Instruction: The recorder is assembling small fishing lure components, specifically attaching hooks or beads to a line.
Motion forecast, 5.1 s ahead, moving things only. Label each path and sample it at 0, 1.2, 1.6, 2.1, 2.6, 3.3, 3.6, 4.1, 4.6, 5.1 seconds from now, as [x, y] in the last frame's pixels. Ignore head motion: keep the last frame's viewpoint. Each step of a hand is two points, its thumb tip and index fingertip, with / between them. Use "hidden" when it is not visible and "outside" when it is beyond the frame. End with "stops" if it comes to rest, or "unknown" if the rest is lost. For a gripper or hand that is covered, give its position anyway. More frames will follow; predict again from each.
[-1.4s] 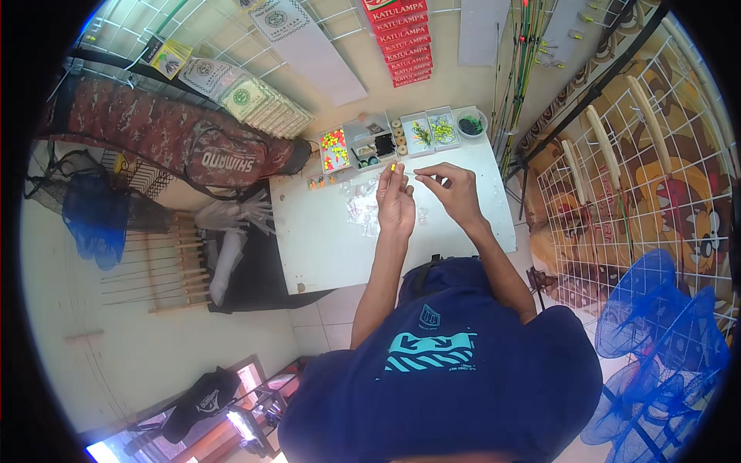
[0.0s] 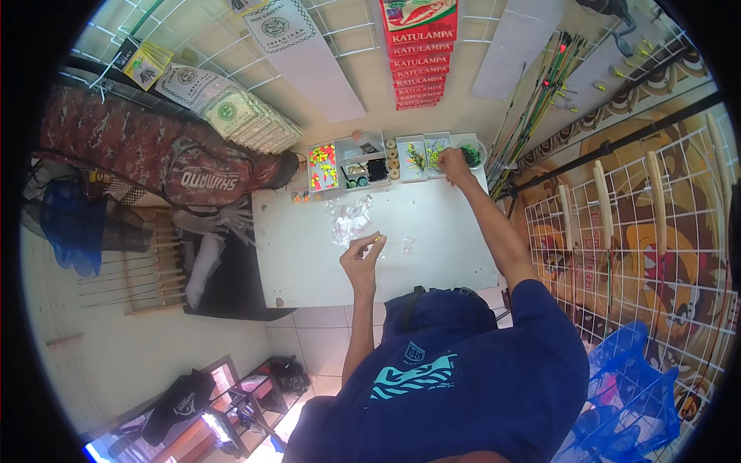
yellow bead lure with thin line: [379, 238] [391, 215] [401, 218] [409, 225] [397, 219] [401, 218] [396, 220] [391, 227] [402, 237] [388, 241]
left hand: [385, 240]/[378, 232] [399, 218]/[392, 208] [407, 223]/[399, 211] [412, 232]/[406, 221] [400, 226]/[394, 216] [400, 223]/[396, 215] [393, 224]/[390, 216] [388, 230]/[386, 222] [395, 235]/[390, 216] [387, 249]/[383, 225]
right hand: [442, 163]/[440, 166] [429, 171]/[428, 170] [410, 219]/[409, 219] [414, 227]/[412, 232] [425, 225]/[422, 225] [407, 237]/[413, 230] [414, 235]/[414, 228] [415, 239]/[414, 235] [410, 240]/[411, 234] [390, 242]/[393, 235]

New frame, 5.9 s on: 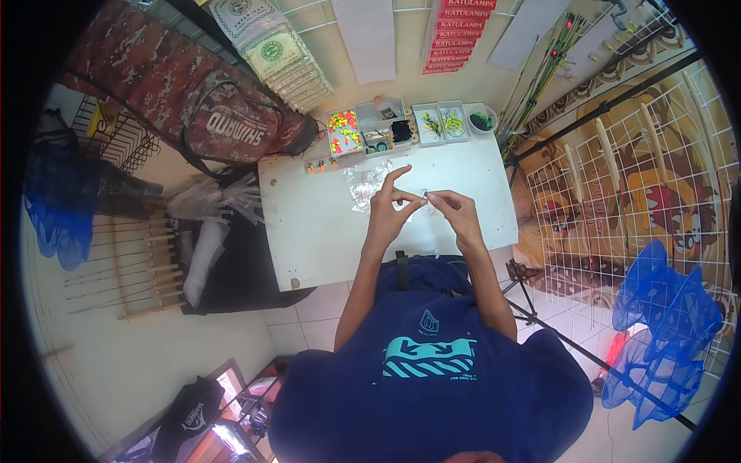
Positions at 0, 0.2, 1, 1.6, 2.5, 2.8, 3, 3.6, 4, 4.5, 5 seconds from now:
yellow bead lure with thin line: [426, 197] [425, 199] [437, 217] [441, 194] [427, 193] [428, 189] [429, 187] [417, 208] stops
left hand: [424, 201]/[408, 169] [427, 203]/[415, 169] [422, 217]/[428, 197] [400, 195]/[399, 177] [416, 197]/[416, 189] [417, 198]/[417, 189] [415, 190]/[413, 185] [413, 189]/[416, 190] [412, 195]/[411, 196] [410, 191]/[408, 190] [411, 194]/[408, 191]
right hand: [430, 198]/[427, 197] [426, 198]/[425, 199] [431, 213]/[431, 212] [440, 190]/[439, 191] [433, 195]/[432, 190] [434, 193]/[433, 186] [432, 190]/[432, 183] [418, 203]/[413, 197] stops

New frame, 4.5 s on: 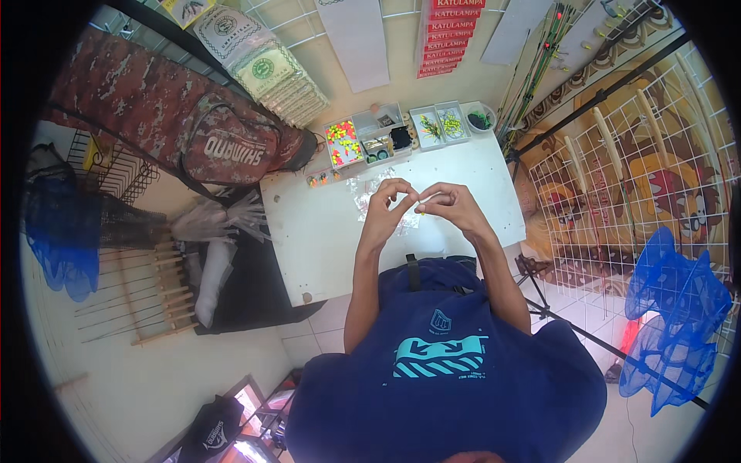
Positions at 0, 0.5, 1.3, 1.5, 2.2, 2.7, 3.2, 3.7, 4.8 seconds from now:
yellow bead lure with thin line: [421, 212] [419, 214] [422, 223] [420, 215] [423, 227] [433, 253] [434, 256] [437, 257] [485, 224]
left hand: [416, 198]/[413, 197] [416, 202]/[413, 198] [420, 207]/[417, 206] [417, 204]/[416, 201] [421, 210]/[418, 208] [431, 235]/[429, 234] [431, 244]/[427, 242] [438, 251]/[434, 249] [424, 224]/[441, 211]
right hand: [422, 208]/[422, 205] [420, 212]/[421, 209] [422, 218]/[422, 215] [421, 215]/[422, 211] [424, 222]/[420, 217] [435, 248]/[431, 247] [434, 255]/[435, 251] [439, 259]/[443, 254] [487, 224]/[489, 224]

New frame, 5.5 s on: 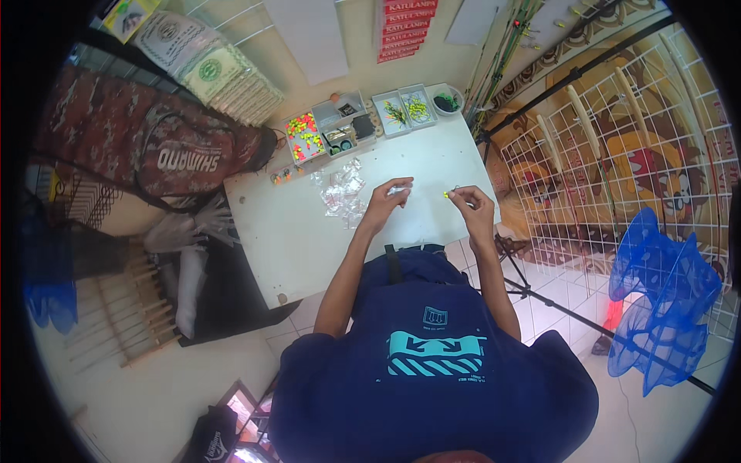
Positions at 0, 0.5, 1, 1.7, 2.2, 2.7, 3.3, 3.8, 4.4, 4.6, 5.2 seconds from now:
yellow bead lure with thin line: [447, 196] [418, 188] [411, 194] [423, 194] [430, 186] [432, 184] [427, 200] [422, 201] [408, 211] [413, 201] [417, 196]
small clear plastic bag: [399, 191] [400, 196] [403, 198] [414, 200] [411, 193] [418, 190] [396, 192] [399, 195] [393, 203] [398, 200] [406, 188]
left hand: [410, 194]/[412, 182] [409, 203]/[411, 185] [420, 208]/[414, 182] [425, 211]/[421, 184] [415, 201]/[409, 178] [428, 203]/[416, 177] [413, 199]/[412, 175] [413, 210]/[411, 171] [402, 205]/[402, 162] [427, 227]/[403, 164] [414, 203]/[400, 177]
right hand: [449, 196]/[452, 195] [426, 190]/[428, 187] [420, 196]/[423, 191] [431, 193]/[432, 190] [435, 185]/[438, 184] [434, 184]/[435, 183] [428, 196]/[429, 195] [424, 198]/[427, 196] [410, 214]/[411, 210] [415, 203]/[416, 200] [421, 195]/[423, 192]

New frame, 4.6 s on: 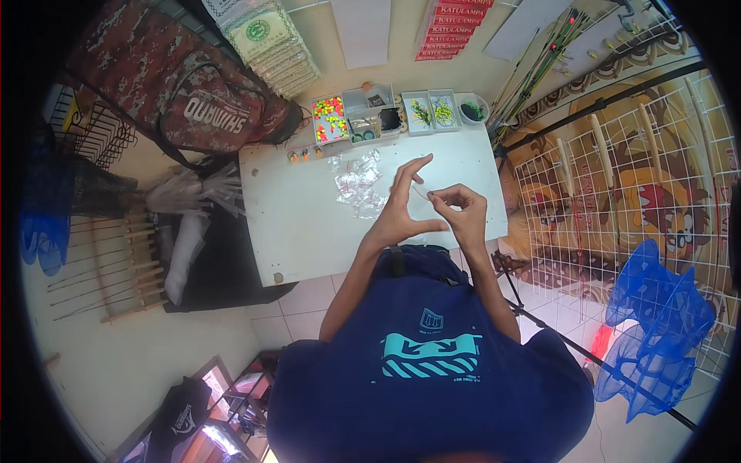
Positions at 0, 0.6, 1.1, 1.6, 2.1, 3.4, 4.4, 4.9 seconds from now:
yellow bead lure with thin line: [431, 198] [436, 192] [452, 194] [448, 194] hidden [451, 200] [454, 194] [458, 196]
small clear plastic bag: [420, 191] [428, 183] [438, 191] [443, 194] [449, 202] stops
left hand: [443, 223]/[429, 158] [432, 199]/[423, 172] [436, 203]/[435, 179] [441, 207]/[443, 186] [446, 213]/[448, 194] stops
right hand: [433, 199]/[433, 197] [440, 193]/[442, 190] [458, 197]/[462, 193] [455, 195]/[459, 185] [455, 201]/[460, 173] [452, 191]/[464, 170] [465, 191]/[454, 192] [460, 200]/[460, 191]

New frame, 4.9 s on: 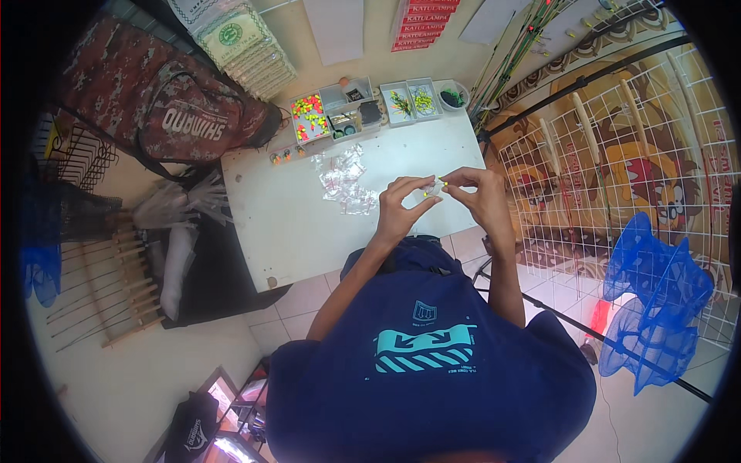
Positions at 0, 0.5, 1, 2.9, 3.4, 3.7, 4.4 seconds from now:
yellow bead lure with thin line: [445, 184] [442, 185] [442, 188] [437, 199] [437, 203] [433, 200] [437, 197]
right hand: [447, 188]/[446, 179] [452, 177]/[449, 170] [445, 191]/[436, 181] [454, 196]/[448, 188] [456, 203]/[439, 194] [460, 202]/[441, 195] [446, 204]/[444, 185]

